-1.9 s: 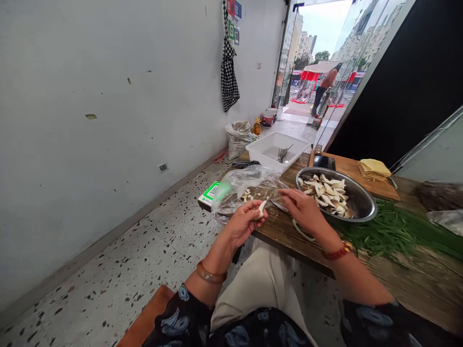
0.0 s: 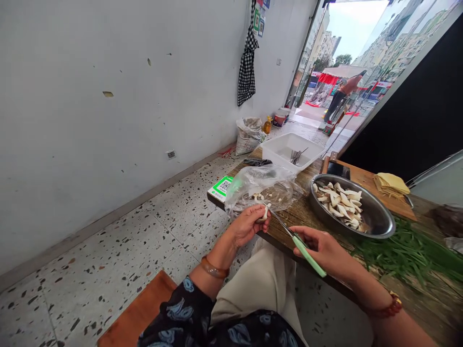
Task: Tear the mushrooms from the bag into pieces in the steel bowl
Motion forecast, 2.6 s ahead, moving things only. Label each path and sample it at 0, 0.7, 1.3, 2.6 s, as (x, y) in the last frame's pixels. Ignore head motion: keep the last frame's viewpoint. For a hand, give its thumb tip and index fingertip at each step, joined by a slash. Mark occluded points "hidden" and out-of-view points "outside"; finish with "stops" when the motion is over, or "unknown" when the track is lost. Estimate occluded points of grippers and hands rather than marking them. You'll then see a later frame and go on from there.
clear plastic bag: (260, 190) (260, 190) (260, 190) (259, 200)
green-handled scissors: (295, 240) (310, 227) (315, 226) (315, 226)
left hand: (268, 210)/(270, 217) (270, 206)/(278, 203) (362, 188)/(349, 170) (235, 212)/(233, 209)
right hand: (294, 250)/(287, 232) (312, 238)/(309, 223) (318, 235)/(313, 217) (329, 235)/(322, 225)

